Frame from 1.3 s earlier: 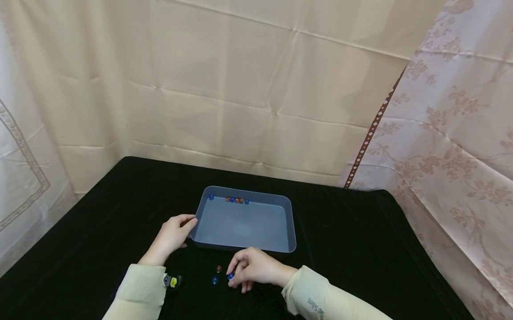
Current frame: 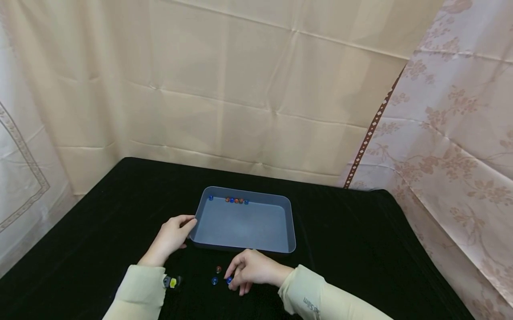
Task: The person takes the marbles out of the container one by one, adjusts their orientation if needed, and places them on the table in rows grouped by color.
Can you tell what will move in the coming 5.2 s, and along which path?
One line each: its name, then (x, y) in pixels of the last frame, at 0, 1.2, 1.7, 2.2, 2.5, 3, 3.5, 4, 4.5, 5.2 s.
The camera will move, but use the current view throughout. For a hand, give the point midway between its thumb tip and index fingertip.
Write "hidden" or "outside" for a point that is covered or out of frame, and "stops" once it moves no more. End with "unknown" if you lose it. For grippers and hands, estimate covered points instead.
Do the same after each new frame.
right hand: (228, 284) (228, 284) (229, 278) (230, 267) (229, 259) (229, 253) (231, 243) (233, 225) (236, 216) (240, 207)

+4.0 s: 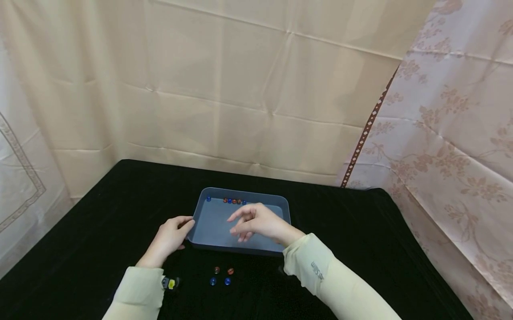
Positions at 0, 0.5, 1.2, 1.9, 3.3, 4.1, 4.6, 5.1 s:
right hand: (231, 225) (234, 216) (238, 208) (245, 200) (247, 198) (246, 203) stops

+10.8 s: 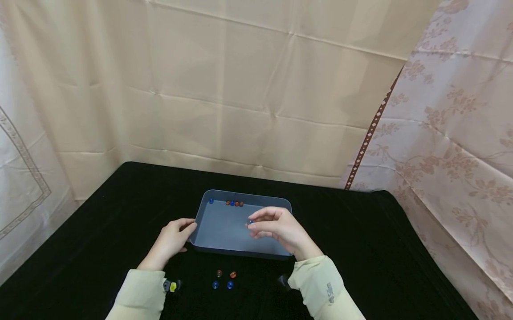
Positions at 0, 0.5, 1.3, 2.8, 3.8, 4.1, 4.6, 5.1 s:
blue glass marble: (249, 222) (252, 234) (255, 254) (246, 275) (243, 284) stops
right hand: (251, 222) (253, 234) (255, 254) (245, 275) (244, 285) stops

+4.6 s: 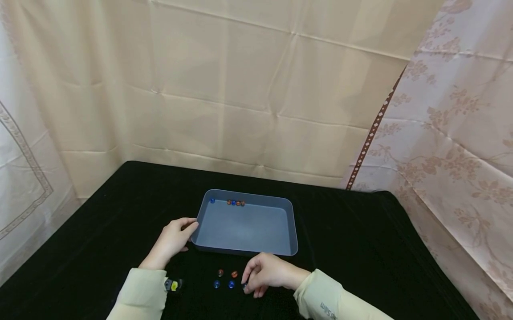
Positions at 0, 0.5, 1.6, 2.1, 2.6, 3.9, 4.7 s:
right hand: (246, 288) (245, 286) (246, 251) (247, 230) (244, 215) (244, 196) (244, 198)

